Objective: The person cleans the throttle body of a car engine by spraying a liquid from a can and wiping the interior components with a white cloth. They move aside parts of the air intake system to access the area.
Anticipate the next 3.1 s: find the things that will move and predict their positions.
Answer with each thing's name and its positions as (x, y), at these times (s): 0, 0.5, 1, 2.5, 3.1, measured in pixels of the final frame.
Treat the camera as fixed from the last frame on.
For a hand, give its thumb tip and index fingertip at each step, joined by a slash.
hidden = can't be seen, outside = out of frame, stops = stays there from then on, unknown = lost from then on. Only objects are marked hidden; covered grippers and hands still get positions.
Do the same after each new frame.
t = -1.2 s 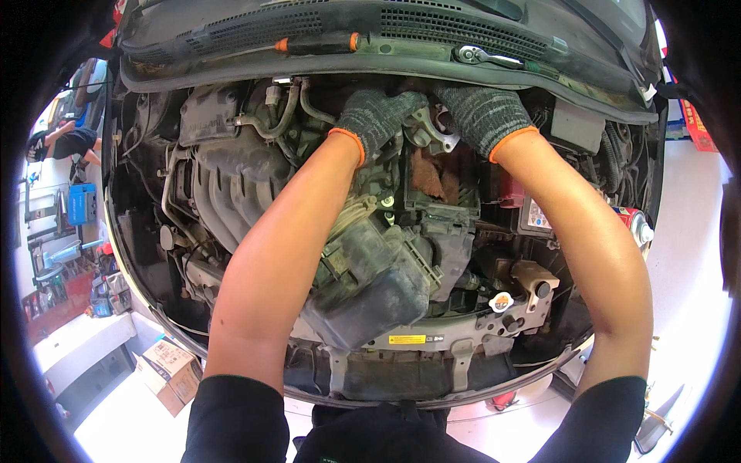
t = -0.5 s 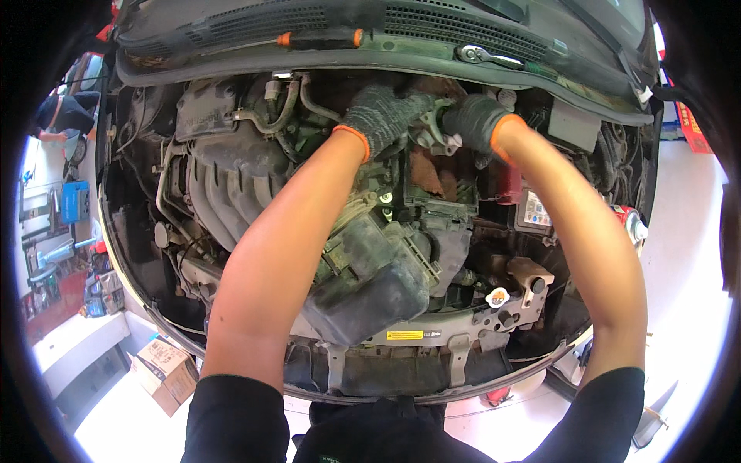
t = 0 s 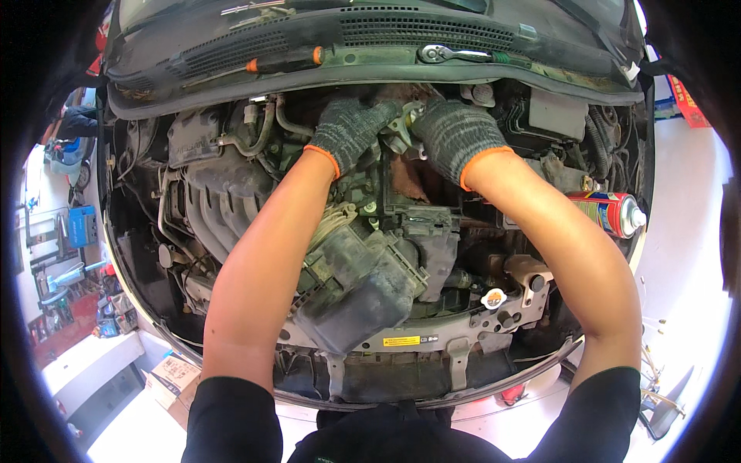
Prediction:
metal throttle body: (403, 128) (410, 131) (405, 114) (410, 109) (410, 109)
white cloth: hidden (506, 168) hidden (450, 451) (526, 172)
left hand: (393, 110)/(385, 105) (381, 118)/(366, 102) (387, 101)/(363, 87) outside/(453, 440) (369, 435)/(352, 417)
right hand: (430, 135)/(430, 127) (501, 195)/(512, 174) (415, 145)/(429, 148) (459, 458)/(466, 440) (528, 196)/(525, 190)

